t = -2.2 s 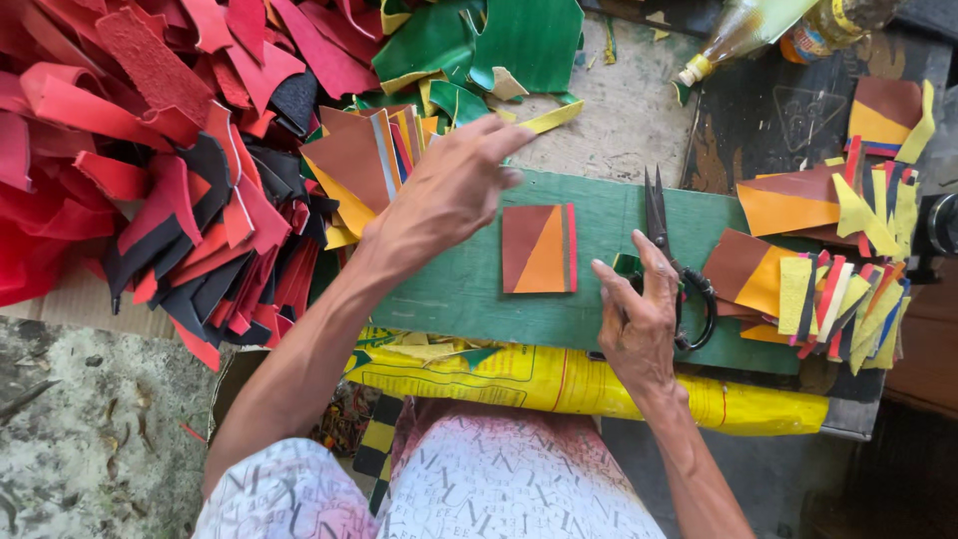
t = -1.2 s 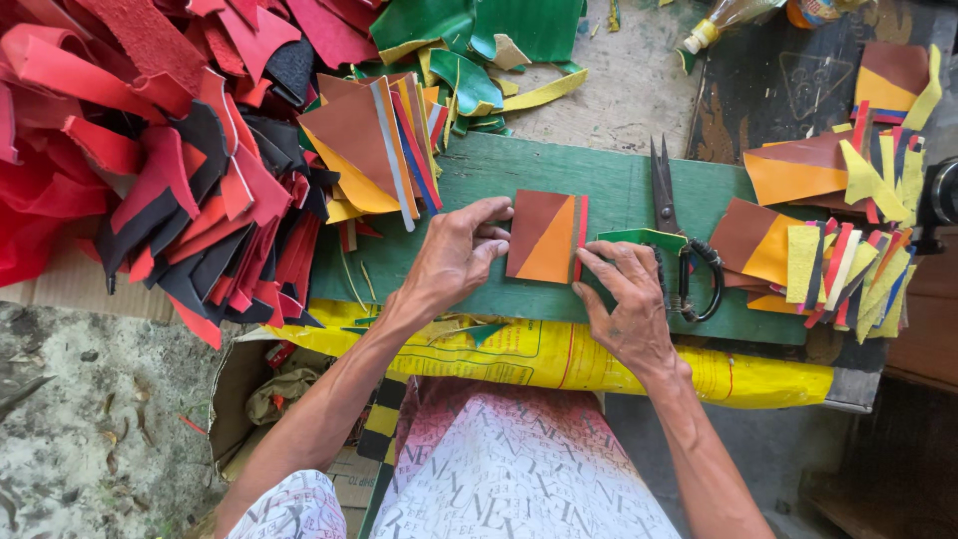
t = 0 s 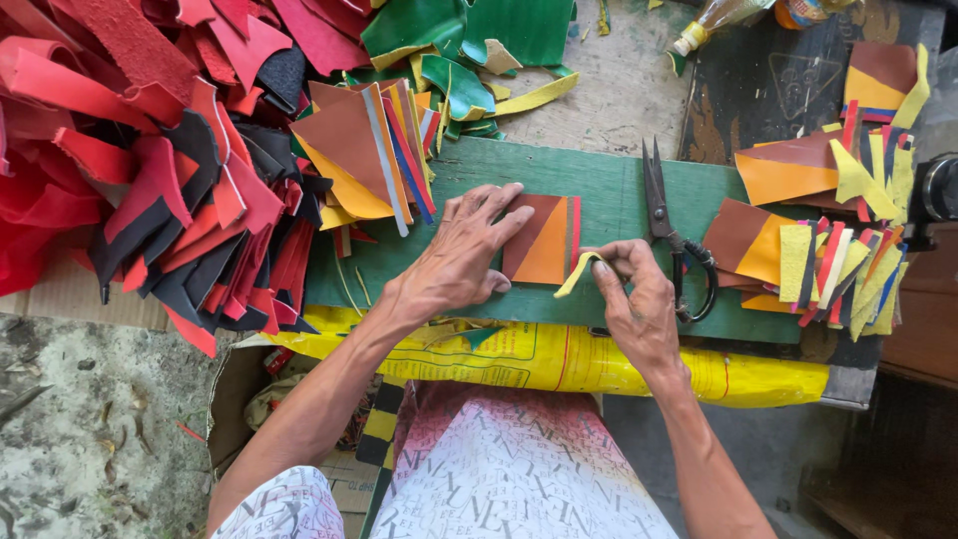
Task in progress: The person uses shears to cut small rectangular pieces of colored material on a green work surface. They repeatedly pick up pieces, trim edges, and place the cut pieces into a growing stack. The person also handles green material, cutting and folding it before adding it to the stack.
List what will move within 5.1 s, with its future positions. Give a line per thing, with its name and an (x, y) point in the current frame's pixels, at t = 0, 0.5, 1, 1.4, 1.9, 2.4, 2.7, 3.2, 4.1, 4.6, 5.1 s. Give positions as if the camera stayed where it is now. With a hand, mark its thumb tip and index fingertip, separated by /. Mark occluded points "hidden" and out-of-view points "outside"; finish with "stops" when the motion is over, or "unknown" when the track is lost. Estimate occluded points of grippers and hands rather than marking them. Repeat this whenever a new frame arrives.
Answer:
green leather strip: (581, 271) (576, 251) (564, 218) (522, 129) (549, 187) (553, 192) (555, 191) (558, 192) (551, 193) stops
left hand: (499, 290)/(529, 211) (567, 266)/(561, 203) (555, 203)/(529, 166) (530, 137)/(541, 100) (540, 178)/(568, 176) (539, 179)/(564, 176) (540, 180)/(559, 183) (530, 170)/(530, 164) (516, 175)/(528, 178) (514, 177)/(526, 181) (516, 185)/(525, 178)
right hand: (602, 266)/(605, 258) (599, 263)/(599, 257) (581, 262)/(573, 240) (576, 256)/(585, 227) (536, 267)/(544, 223) (538, 267)/(546, 218) (537, 266)/(545, 219) (539, 263)/(544, 215) (537, 264)/(543, 215) (540, 263)/(545, 217) (574, 251)/(574, 165)

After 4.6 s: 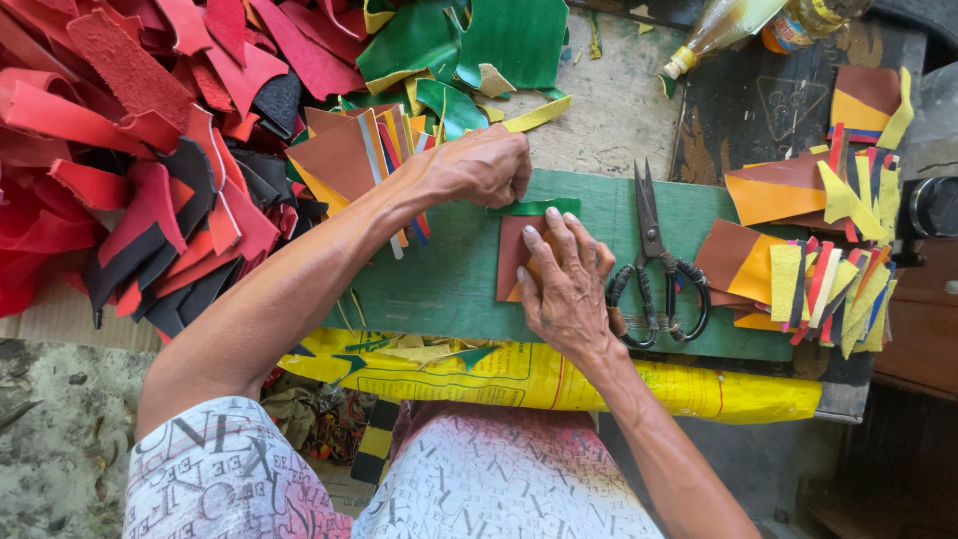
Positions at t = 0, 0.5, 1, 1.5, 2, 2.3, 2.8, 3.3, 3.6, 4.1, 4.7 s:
green leather strip: (537, 207) (532, 205) (536, 206) (538, 204) (539, 203) (540, 204) (520, 204) (569, 189) (551, 203) (560, 219) (581, 216)
left hand: (499, 192)/(511, 196) (502, 200)/(510, 193) (494, 193)/(507, 190) (492, 195)/(504, 191) (490, 192)/(503, 195) (486, 182)/(493, 181) (499, 265)/(510, 229) (536, 244)/(541, 221) (545, 198)/(551, 166) (555, 226)/(565, 182) (569, 256)/(553, 247)
right hand: (526, 276)/(530, 232) (559, 265)/(556, 181) (568, 269)/(537, 222) (563, 278)/(538, 221) (562, 278)/(531, 218) (560, 277)/(530, 220) (559, 233)/(538, 194) (565, 200)/(571, 189) (558, 238)/(563, 220) (568, 244)/(578, 214) (603, 167)/(604, 172)

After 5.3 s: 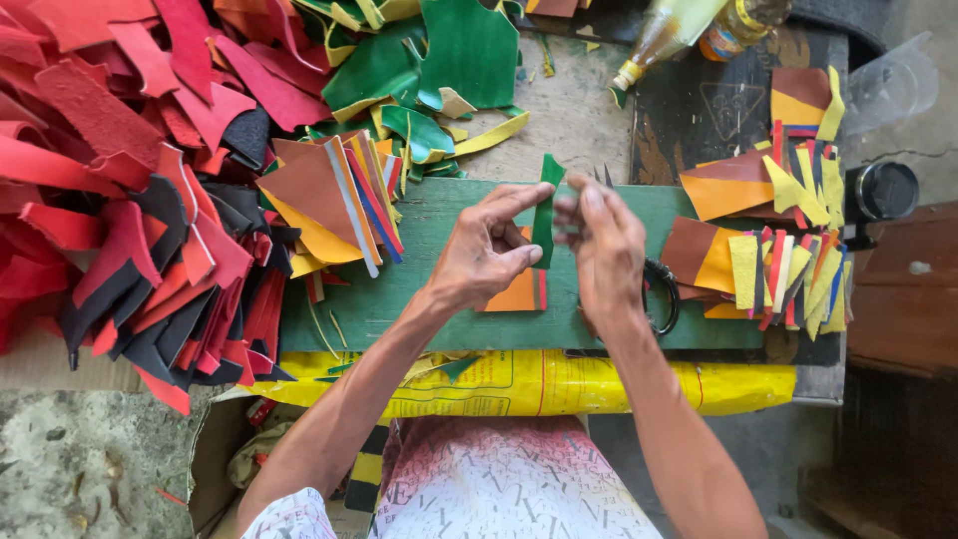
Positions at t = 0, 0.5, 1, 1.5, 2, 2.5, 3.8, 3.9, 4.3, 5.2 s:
green leather strip: (546, 211) (526, 204) (510, 184) (497, 177) (487, 126) (547, 184) (546, 199) (547, 200) (545, 197) (547, 205)
black metal shears: (650, 271) (650, 271) (650, 271) (610, 252) (631, 282) (554, 335) stops
left hand: (534, 253)/(551, 185) (517, 223)/(530, 171) (503, 214)/(513, 147) (494, 215)/(499, 142) (482, 167)/(493, 79) (538, 222)/(551, 142) (540, 242)/(552, 159) stops
right hand: (578, 203)/(569, 191) (532, 260)/(534, 238) (549, 272)/(556, 249) (614, 324)/(636, 279) (594, 364)/(599, 329) (530, 364)/(533, 360) (516, 355)/(533, 360) (516, 354)/(533, 361) (520, 350)/(532, 361) (529, 351)/(536, 361)

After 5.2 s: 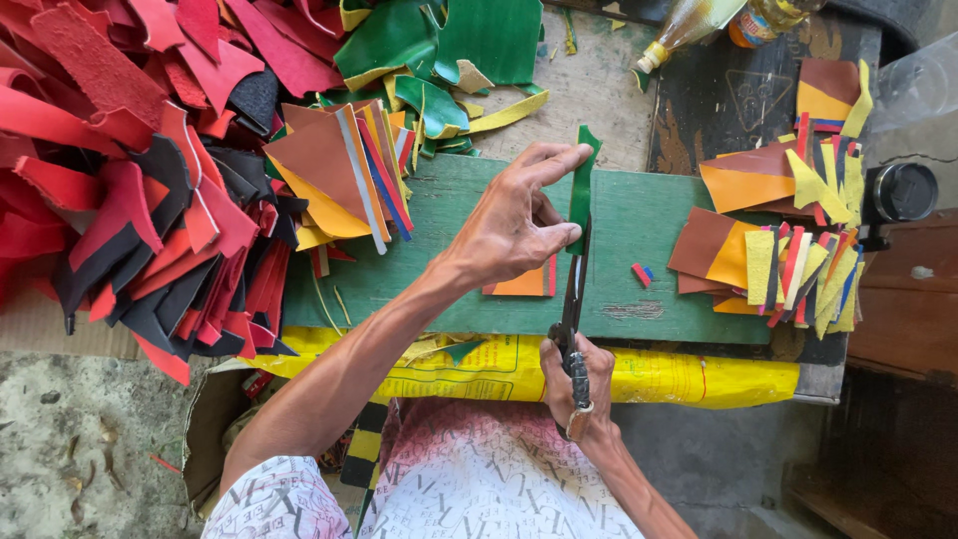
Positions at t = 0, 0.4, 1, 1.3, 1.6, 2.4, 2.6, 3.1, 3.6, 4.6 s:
green leather strip: (581, 190) (581, 191) (589, 208) (584, 207) (583, 207) (583, 212) (582, 215) (573, 224) (582, 245) (575, 249)
left hand: (573, 235)/(590, 145) (571, 222)/(589, 154) (574, 233)/(599, 170) (575, 228)/(590, 164) (574, 228)/(587, 157) (575, 234)/(587, 160) (572, 236)/(586, 167) (566, 215)/(582, 166) (570, 230)/(589, 189) (568, 230)/(580, 191)

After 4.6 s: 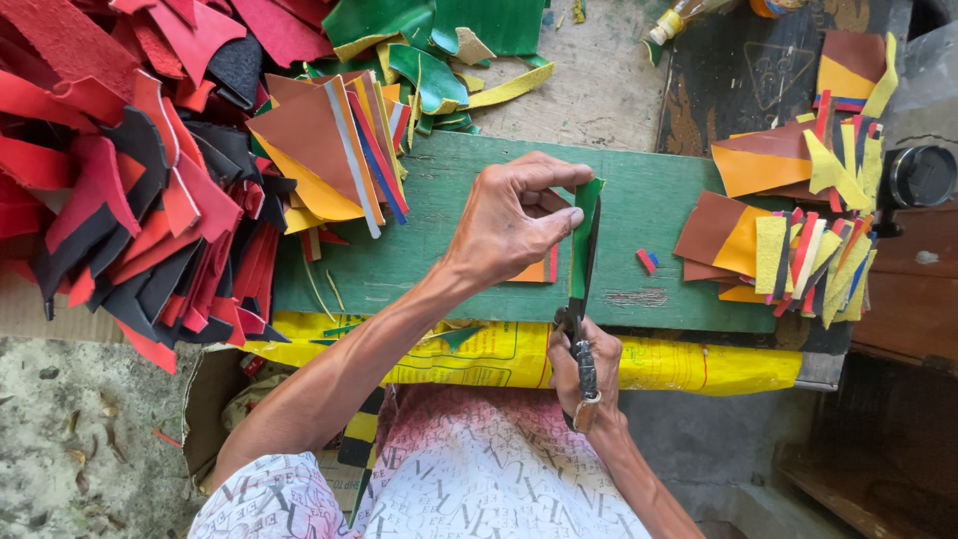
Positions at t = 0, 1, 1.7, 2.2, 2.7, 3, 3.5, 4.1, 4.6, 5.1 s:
green leather strip: (584, 237) (583, 240) (589, 254) (589, 257) (585, 256) (585, 260) (582, 268) (590, 272) (596, 274) (573, 270)
black metal shears: (575, 316) (573, 317) (580, 315) (580, 317) (579, 315) (573, 318) (575, 325) (578, 329) (581, 329) (619, 311)
left hand: (577, 217)/(591, 176) (575, 217)/(588, 179) (581, 227)/(597, 192) (582, 232)/(597, 197) (580, 233)/(592, 199) (578, 236)/(592, 201) (580, 241)/(595, 210) (588, 247)/(606, 215) (595, 245)/(613, 212) (570, 235)/(578, 201)
right hand: (556, 338)/(555, 343) (552, 333)/(554, 347) (557, 321)/(555, 340) (561, 329)/(560, 344) (557, 327)/(557, 347) (552, 326)/(554, 342) (552, 329)/(552, 351) (553, 329)/(552, 358) (550, 338)/(546, 354) (582, 315)/(590, 341)

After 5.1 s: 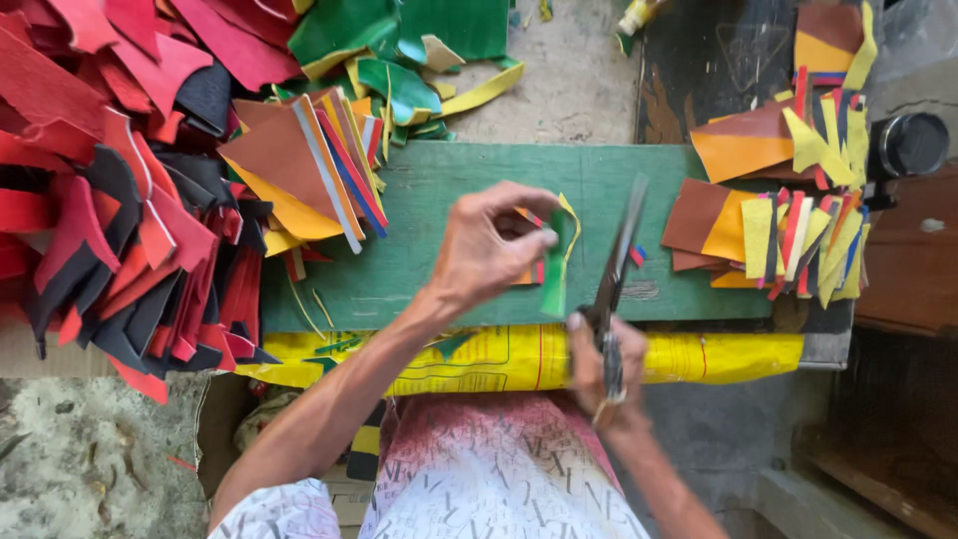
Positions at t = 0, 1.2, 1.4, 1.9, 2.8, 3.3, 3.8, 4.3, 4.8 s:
green leather strip: (555, 264) (543, 173) (544, 179) (513, 147) (512, 159) (512, 166) (507, 170) stops
black metal shears: (606, 301) (609, 228) stops
brown and orange patchwork square: (524, 252) (524, 252) (524, 252) (502, 227) stops
thin yellow leather sliver: (576, 228) (574, 198) stops
left hand: (549, 229)/(554, 196) (512, 169)/(507, 150) (491, 187)/(505, 179) (486, 191)/(500, 161) (464, 87)/(483, 68) (489, 162)/(494, 151) (482, 162)/(492, 157) (482, 171)/(493, 161) (463, 171)/(472, 170)
right hand: (569, 308)/(580, 334) (583, 203)/(582, 196) (589, 186)/(587, 180) (517, 275)/(519, 239) (513, 265)/(504, 217) (510, 258)/(499, 207) (512, 262)/(496, 208) (510, 259)/(496, 208) (507, 257)/(505, 185)

